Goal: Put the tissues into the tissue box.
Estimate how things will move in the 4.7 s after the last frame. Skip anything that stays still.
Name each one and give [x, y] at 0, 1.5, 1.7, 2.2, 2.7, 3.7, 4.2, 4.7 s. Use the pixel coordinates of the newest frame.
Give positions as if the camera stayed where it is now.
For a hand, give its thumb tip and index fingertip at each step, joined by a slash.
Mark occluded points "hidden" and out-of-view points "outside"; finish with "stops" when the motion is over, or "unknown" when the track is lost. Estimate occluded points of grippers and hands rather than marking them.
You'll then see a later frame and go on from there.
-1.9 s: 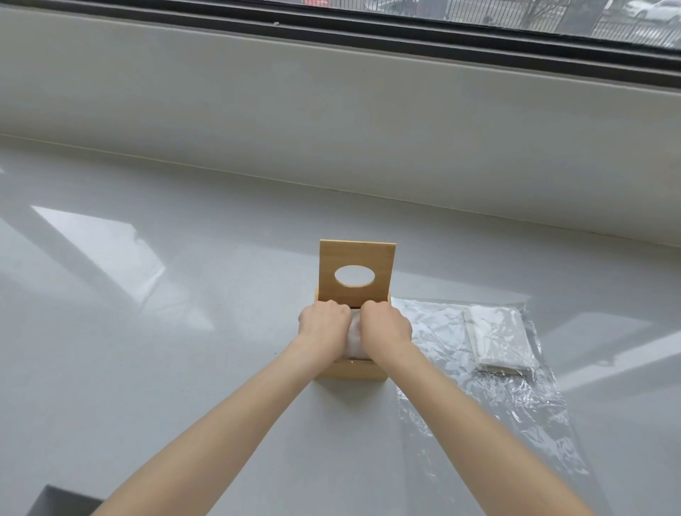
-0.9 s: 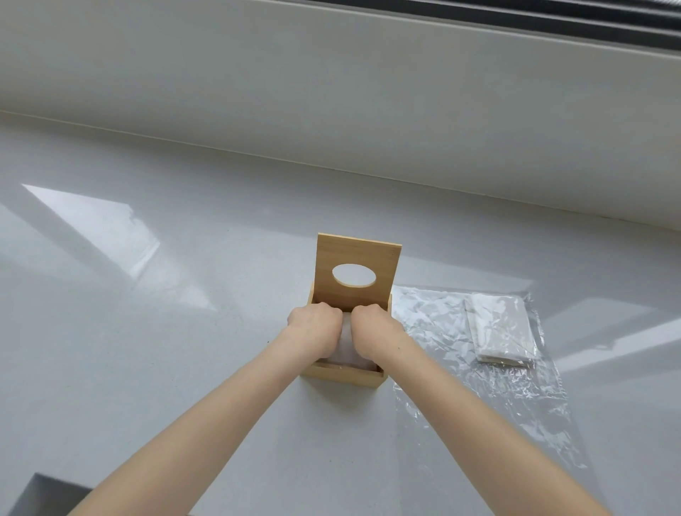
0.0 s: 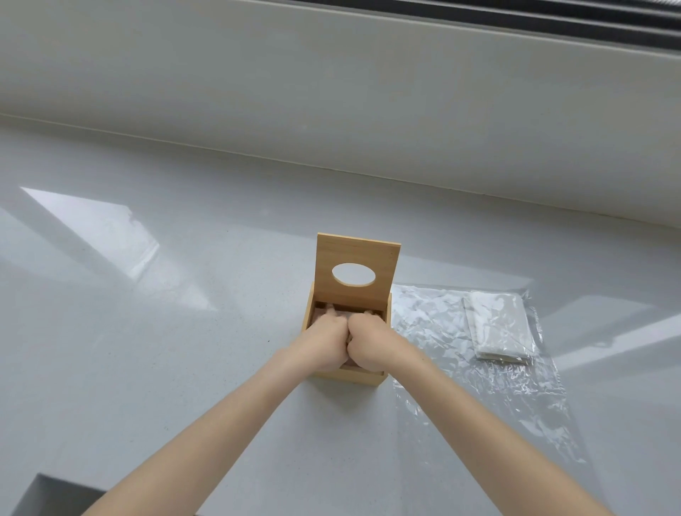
clear plastic wrapper: [487, 388] [487, 388] [487, 388] [487, 388] [473, 396] [490, 392] [479, 413] [465, 403]
left hand: [342, 338]/[345, 331] [450, 413]/[451, 376] [481, 459]/[477, 416] outside/[492, 487] [489, 515]/[489, 466] [550, 501]/[529, 501] [515, 402]/[505, 371] [465, 367]/[452, 334]
right hand: [360, 339]/[352, 350] [463, 395]/[447, 380] [499, 436]/[486, 417] outside outside [521, 445]/[499, 430] unknown

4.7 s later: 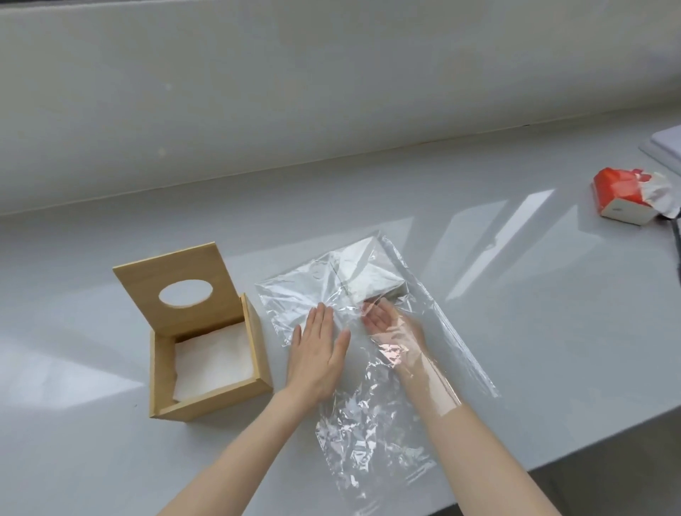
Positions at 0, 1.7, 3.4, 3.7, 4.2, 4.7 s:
white tissue stack: [368, 271] [359, 267] [462, 481] [484, 486] [329, 382] [214, 351]
clear plastic wrapper: [372, 356] [376, 350] [357, 338] [350, 333] [403, 339] [403, 339]
left hand: [344, 329]/[328, 303] [342, 322]/[330, 298] [333, 420]/[333, 404] [346, 421]/[328, 389] [252, 368]/[311, 383] [174, 367]/[184, 360]
right hand: [382, 316]/[379, 310] [361, 273]/[370, 272] [499, 488]/[480, 475] outside/[479, 461] [361, 397]/[338, 365] [233, 342]/[240, 335]

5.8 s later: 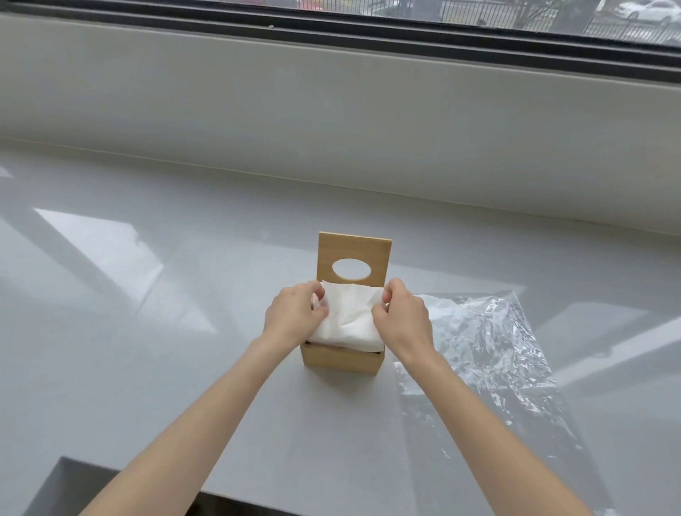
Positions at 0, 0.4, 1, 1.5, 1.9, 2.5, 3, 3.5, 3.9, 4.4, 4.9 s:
wooden tissue box with hinged lid: [351, 281] [351, 281] [351, 281] [351, 281] [351, 281] [351, 281] [351, 281] [351, 281] [351, 281] [350, 290] [349, 295]
left hand: [322, 302]/[322, 298] [320, 297]/[330, 291] [324, 306]/[327, 303] [316, 311]/[327, 314] [318, 310]/[319, 306] [312, 315]/[314, 309] [309, 318]/[312, 317] [340, 339]/[321, 308] [325, 266]/[307, 251] [321, 237]/[333, 226] [316, 258]/[322, 260]
right hand: [388, 305]/[385, 303] [379, 305]/[364, 300] [379, 317]/[363, 308] [376, 319]/[362, 309] [381, 348]/[376, 338] [389, 338]/[375, 332] [390, 327]/[383, 334] [365, 340]/[364, 320] [407, 252]/[399, 248] [385, 238]/[378, 232] [389, 259]/[383, 262]

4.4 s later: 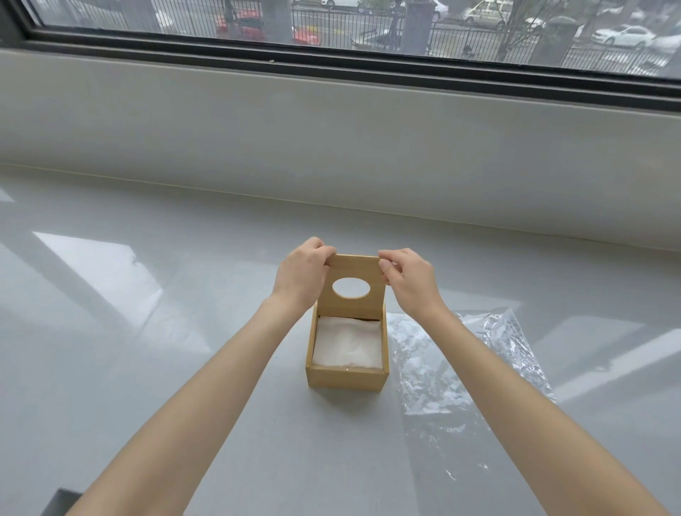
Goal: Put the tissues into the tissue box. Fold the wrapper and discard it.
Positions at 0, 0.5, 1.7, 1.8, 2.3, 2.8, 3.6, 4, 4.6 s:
wooden tissue box with hinged lid: [350, 310] [350, 315] [345, 340] stops
clear plastic wrapper: [479, 410] [479, 410] [479, 410] [479, 410] [479, 410] [479, 410] [493, 404] [510, 387] [524, 373]
left hand: [322, 259]/[333, 248] [317, 280]/[324, 282] [321, 363]/[320, 371] [320, 367]/[319, 371] [408, 385]/[398, 359] [430, 430]/[402, 387] [433, 402]/[402, 360] [444, 351]/[438, 338] [450, 310]/[447, 317]
right hand: [384, 259]/[377, 253] [388, 279]/[382, 283] [374, 366]/[367, 364] [373, 366]/[367, 363] [496, 368]/[488, 356] [553, 407]/[562, 391] [575, 398]/[577, 376] [585, 370]/[575, 346] [589, 343]/[594, 332]

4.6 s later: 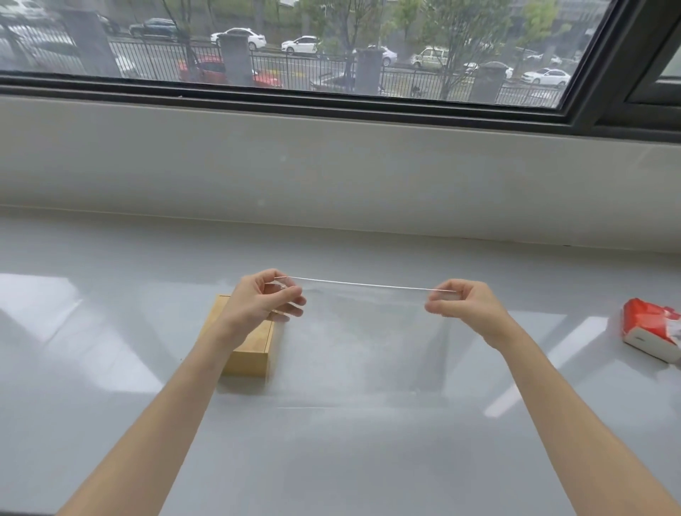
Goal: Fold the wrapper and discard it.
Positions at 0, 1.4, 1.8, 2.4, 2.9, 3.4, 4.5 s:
clear plastic wrapper: [364, 335] [378, 339] [383, 356] [351, 388] [185, 466] outside outside
left hand: [302, 288]/[296, 292] [341, 322]/[343, 323] [337, 330]/[334, 330] [304, 371]/[305, 356] [161, 445]/[157, 429] outside outside
right hand: [425, 309]/[428, 300] [410, 330]/[413, 327] [426, 321]/[419, 322] [377, 350]/[374, 318] [239, 427]/[227, 420] outside outside

